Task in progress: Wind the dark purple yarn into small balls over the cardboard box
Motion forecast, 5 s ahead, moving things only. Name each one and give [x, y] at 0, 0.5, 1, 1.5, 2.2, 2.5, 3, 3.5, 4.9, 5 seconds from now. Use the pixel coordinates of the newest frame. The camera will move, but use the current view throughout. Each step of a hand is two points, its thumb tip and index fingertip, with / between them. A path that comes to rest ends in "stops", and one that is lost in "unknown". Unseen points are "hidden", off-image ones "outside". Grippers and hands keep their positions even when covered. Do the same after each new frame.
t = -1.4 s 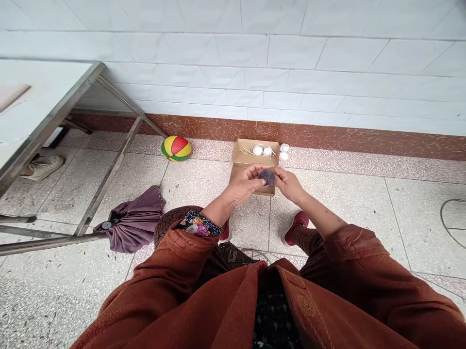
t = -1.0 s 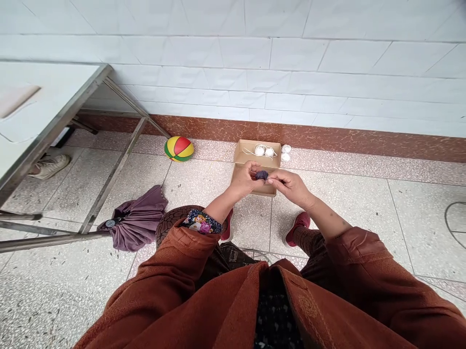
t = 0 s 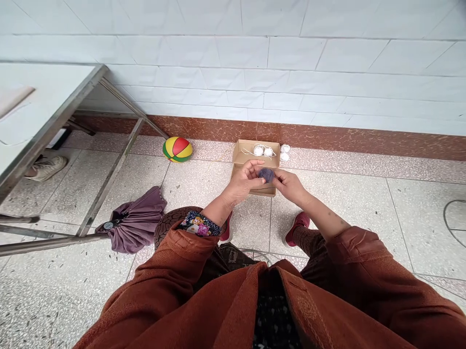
small dark purple yarn ball: [266, 174] [269, 185] [263, 173] [269, 187] [268, 188] [261, 175] [265, 178] [269, 183] [267, 186] [270, 188]
left hand: [266, 182]/[264, 165] [270, 191]/[268, 174] [265, 180]/[264, 169] [270, 194]/[270, 176] [268, 196]/[269, 173] [262, 181]/[261, 166] [265, 186]/[265, 166] [268, 192]/[270, 169] [269, 194]/[270, 172] [270, 196]/[273, 171]

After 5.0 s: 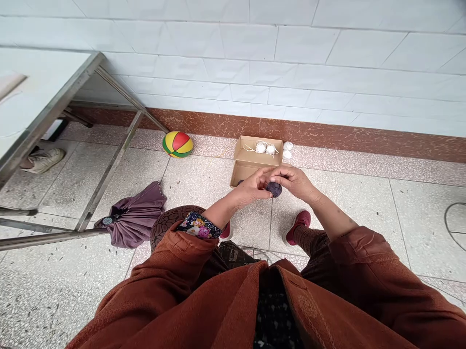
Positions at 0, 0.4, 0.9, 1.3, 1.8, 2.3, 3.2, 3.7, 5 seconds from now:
small dark purple yarn ball: [274, 188] [268, 176] [268, 185] [269, 177] [268, 186] [265, 173] [269, 176] [258, 174] [261, 187]
left hand: [274, 196]/[277, 170] [270, 182]/[271, 170] [272, 194]/[270, 168] [271, 185]/[272, 170] [271, 194]/[274, 172] [267, 179]/[266, 169] [271, 184]/[270, 167] [266, 178]/[261, 172] [263, 197]/[259, 172]

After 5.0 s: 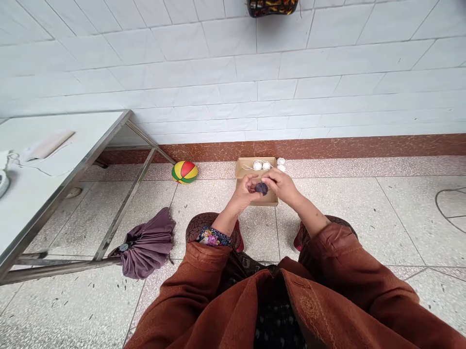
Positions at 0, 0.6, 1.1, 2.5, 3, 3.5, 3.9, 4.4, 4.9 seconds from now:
small dark purple yarn ball: [261, 188] [260, 180] [247, 152] [270, 160] [263, 156] [257, 154] [271, 164] [264, 159] [259, 154]
left hand: [264, 195]/[258, 178] [266, 186]/[262, 175] [253, 156]/[245, 149] [269, 164]/[268, 151] [267, 162]/[260, 148] [261, 159]/[254, 146] [270, 170]/[270, 152] [267, 166]/[263, 151] [262, 160]/[256, 148]
right hand: [261, 180]/[261, 184] [265, 186]/[265, 190] [250, 165]/[253, 170] [272, 151]/[272, 158] [264, 162]/[264, 168] [259, 170]/[260, 175] [273, 151]/[273, 158] [268, 160]/[266, 165] [260, 169]/[261, 174]

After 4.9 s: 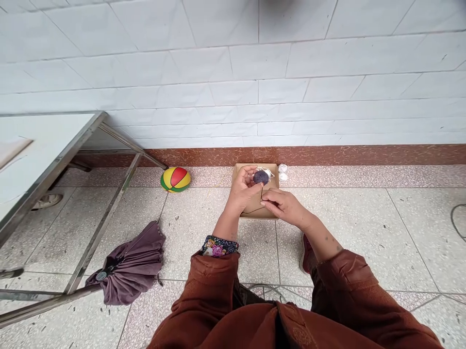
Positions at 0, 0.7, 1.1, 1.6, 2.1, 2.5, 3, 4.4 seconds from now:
small dark purple yarn ball: [261, 177] [269, 181] [261, 180] [277, 186] [263, 177] [273, 185] [280, 191] [277, 192]
left hand: [265, 185]/[257, 168] [270, 187]/[265, 171] [266, 187]/[258, 171] [278, 194]/[273, 175] [268, 185]/[262, 172] [277, 193]/[273, 180] [280, 197]/[281, 177] [279, 198]/[276, 187]
right hand: [262, 200]/[263, 205] [270, 188]/[269, 193] [275, 191]/[271, 194] [277, 182]/[277, 188] [267, 194]/[265, 197] [282, 179]/[280, 185] [280, 176]/[282, 182] [278, 180]/[279, 185]

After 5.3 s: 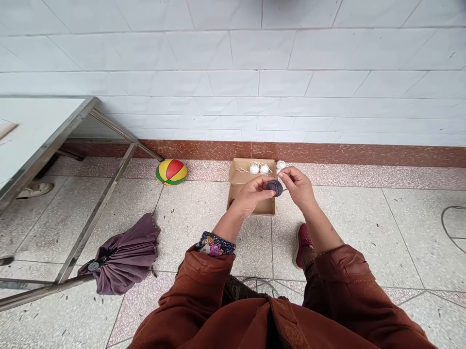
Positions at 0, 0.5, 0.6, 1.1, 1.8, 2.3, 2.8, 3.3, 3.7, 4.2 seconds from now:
small dark purple yarn ball: [275, 188] [261, 182] [266, 186] [265, 179] [263, 181] [270, 190] [260, 180] [270, 189] [259, 176] [267, 189]
left hand: [277, 193]/[275, 183] [266, 187]/[261, 178] [271, 192]/[267, 184] [265, 179]/[261, 178] [263, 182]/[260, 177] [270, 192]/[268, 185] [261, 181]/[258, 177] [273, 191]/[271, 184] [260, 179]/[256, 174] [269, 194]/[266, 185]
right hand: [278, 173]/[279, 179] [266, 192]/[268, 196] [272, 184]/[273, 188] [265, 192]/[271, 196] [266, 192]/[268, 196] [275, 180]/[275, 184] [261, 193]/[260, 196] [273, 180]/[272, 183] [263, 186]/[266, 192] [275, 177]/[275, 182]

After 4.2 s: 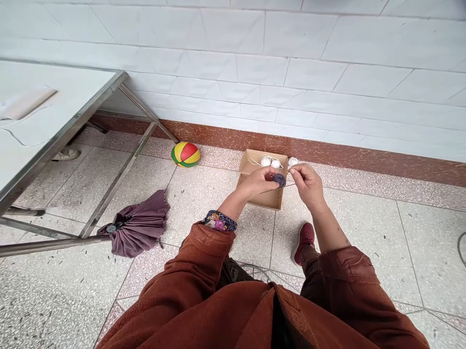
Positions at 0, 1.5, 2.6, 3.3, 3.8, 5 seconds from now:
small dark purple yarn ball: [279, 180] [277, 171] [278, 168] [280, 167] [287, 178] [256, 194]
left hand: [281, 186]/[279, 177] [280, 177]/[276, 168] [278, 172]/[276, 165] [280, 170]/[277, 164] [285, 181]/[286, 172] [261, 194]/[253, 189]
right hand: [290, 170]/[289, 175] [284, 173]/[281, 177] [277, 180]/[277, 184] [281, 175]/[280, 180] [292, 166]/[290, 172] [256, 208]/[255, 209]

